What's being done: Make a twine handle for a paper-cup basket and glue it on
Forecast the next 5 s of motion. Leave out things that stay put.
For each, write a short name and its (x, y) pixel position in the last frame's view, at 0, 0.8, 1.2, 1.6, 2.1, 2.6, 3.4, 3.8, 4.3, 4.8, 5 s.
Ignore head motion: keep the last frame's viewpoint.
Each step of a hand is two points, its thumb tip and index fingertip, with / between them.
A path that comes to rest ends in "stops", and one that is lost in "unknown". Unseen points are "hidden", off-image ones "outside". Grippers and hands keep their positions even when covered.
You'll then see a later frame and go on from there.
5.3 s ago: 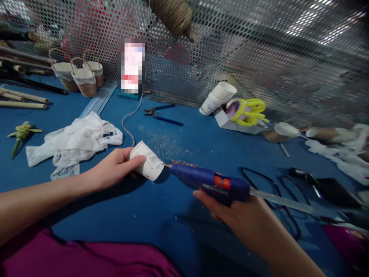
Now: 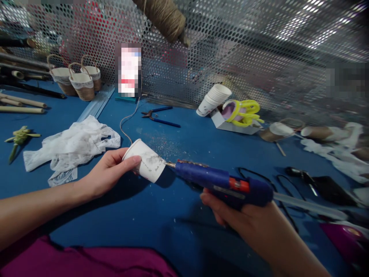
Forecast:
blue hot glue gun: (226, 185) (228, 189) (229, 188) (227, 194) (229, 190) (228, 185) (229, 188) (227, 177) (230, 191) (226, 174) (229, 181)
right hand: (201, 192)/(207, 206) (200, 194)/(209, 210) (202, 194)/(208, 207) (199, 200)/(208, 213) (202, 198)/(205, 206) (203, 194)/(207, 203) (202, 193)/(207, 211) (202, 186)/(210, 208) (199, 198)/(201, 206) (203, 181)/(207, 202) (204, 184)/(203, 198)

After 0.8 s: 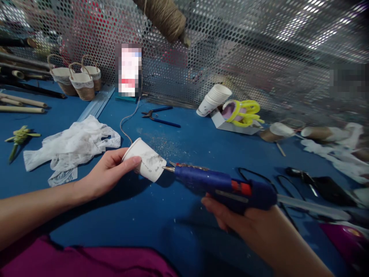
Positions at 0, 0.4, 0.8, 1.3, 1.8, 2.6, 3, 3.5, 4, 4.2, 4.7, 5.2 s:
white paper cup: (146, 161) (147, 161) (147, 161) (147, 161) (146, 161) (147, 161) (147, 161) (146, 160) (147, 159) (147, 159) (152, 170) (142, 171)
blue hot glue gun: (228, 189) (228, 188) (227, 194) (229, 190) (228, 185) (229, 188) (227, 177) (229, 191) (226, 174) (229, 181) (228, 151) (208, 146)
left hand: (141, 159)/(143, 167) (142, 159)/(144, 167) (142, 158)/(144, 167) (141, 158)/(143, 167) (142, 157)/(144, 166) (140, 158)/(145, 165) (140, 157)/(145, 163) (141, 156)/(145, 163) (140, 157)/(144, 162) (140, 156)/(144, 161) (150, 167)/(149, 171) (140, 168)/(143, 171)
right hand: (200, 194)/(209, 210) (202, 194)/(208, 207) (199, 200)/(208, 213) (202, 198)/(205, 206) (203, 194)/(207, 204) (202, 193)/(207, 211) (202, 187)/(210, 208) (199, 198)/(201, 206) (203, 181)/(207, 202) (204, 184)/(203, 198) (211, 155)/(211, 157) (204, 142)/(210, 154)

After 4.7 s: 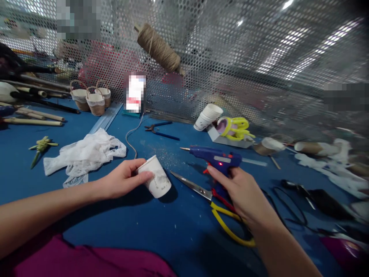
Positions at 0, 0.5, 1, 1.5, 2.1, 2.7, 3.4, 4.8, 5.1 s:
white paper cup: (155, 176) (146, 176) (143, 195) (141, 169) (150, 176) (154, 175) (156, 174) stops
blue hot glue gun: (217, 159) (202, 154) (203, 159) stops
strand of jute twine: (130, 132) (130, 132) (130, 132) (146, 123) (160, 135) (160, 135) (167, 135) (173, 137) (173, 136)
left hand: (153, 173)/(152, 178) (145, 173)/(148, 177) (142, 187)/(143, 192) (140, 155)/(139, 162) (153, 167)/(152, 161) (154, 186)/(153, 183) (152, 187)/(152, 189) stops
right hand: (206, 165)/(208, 167) (201, 154)/(207, 165) (149, 156)/(140, 150) (172, 152)/(172, 154) (167, 182)/(162, 184) (167, 183)/(162, 185) (172, 187)/(168, 188) stops

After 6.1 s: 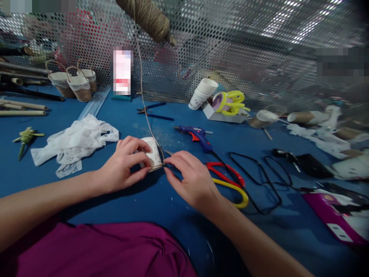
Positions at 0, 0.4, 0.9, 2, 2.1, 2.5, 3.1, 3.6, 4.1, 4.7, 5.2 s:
white paper cup: (150, 155) (152, 153) (149, 154) (149, 155) (149, 157) (141, 170) (134, 185) (133, 185) (134, 185) (133, 185) (150, 162)
strand of jute twine: (145, 112) (143, 112) (142, 109) (138, 108) (137, 108) (135, 116) (125, 123) (127, 123) (124, 123) (122, 122) (139, 116)
left hand: (149, 165)/(148, 167) (150, 165)/(149, 166) (147, 150)/(149, 138) (150, 160)/(154, 139) (149, 155)/(155, 140) (144, 153)/(148, 136) (146, 163)/(144, 166) (146, 163)/(144, 166) (146, 163)/(144, 167) (146, 159)/(146, 158) (147, 146)/(133, 149)
right hand: (168, 166)/(163, 163) (160, 169)/(154, 167) (161, 171)/(153, 168) (165, 166)/(167, 173) (163, 168)/(166, 176) (160, 178)/(161, 186) (153, 190)/(155, 196) (156, 191)/(156, 195) (156, 190)/(156, 195) (154, 189)/(155, 195) (169, 165)/(172, 171)

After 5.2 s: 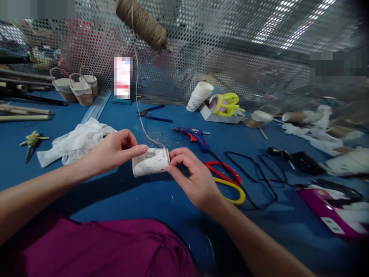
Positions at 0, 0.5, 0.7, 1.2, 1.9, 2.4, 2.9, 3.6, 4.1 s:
white paper cup: (150, 162) (149, 159) (149, 159) (151, 159) (151, 159) (139, 147) (143, 152) (141, 147) (141, 147)
blue hot glue gun: (196, 135) (196, 135) (196, 135) (196, 135) (196, 135) (194, 134) (200, 140) (205, 155) (204, 157)
strand of jute twine: (140, 119) (141, 117) (137, 117) (138, 118) (139, 119) (133, 111) stops
left hand: (148, 147)/(135, 150) (152, 168)/(154, 143) (153, 168)/(155, 145) (151, 171)/(157, 152) (149, 172)/(159, 154) (142, 145)/(141, 136) (147, 157)/(145, 137) (143, 143)/(141, 131) (144, 143)/(141, 131)
right hand: (168, 165)/(171, 170) (167, 167)/(169, 172) (168, 168)/(169, 173) (172, 166)/(168, 155) (171, 168)/(165, 158) (197, 143)/(197, 142) (187, 152)/(191, 160) (188, 164)/(196, 179) (187, 168)/(195, 182)

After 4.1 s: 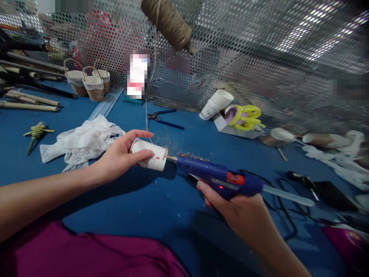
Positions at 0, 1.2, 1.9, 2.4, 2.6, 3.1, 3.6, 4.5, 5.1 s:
right hand: (200, 186)/(207, 204) (201, 189)/(207, 206) (198, 183)/(210, 203) (196, 186)/(206, 207) (199, 182)/(207, 204) (200, 185)/(206, 202) (199, 191)/(195, 196) (197, 189)/(194, 192) (199, 188)/(195, 189)

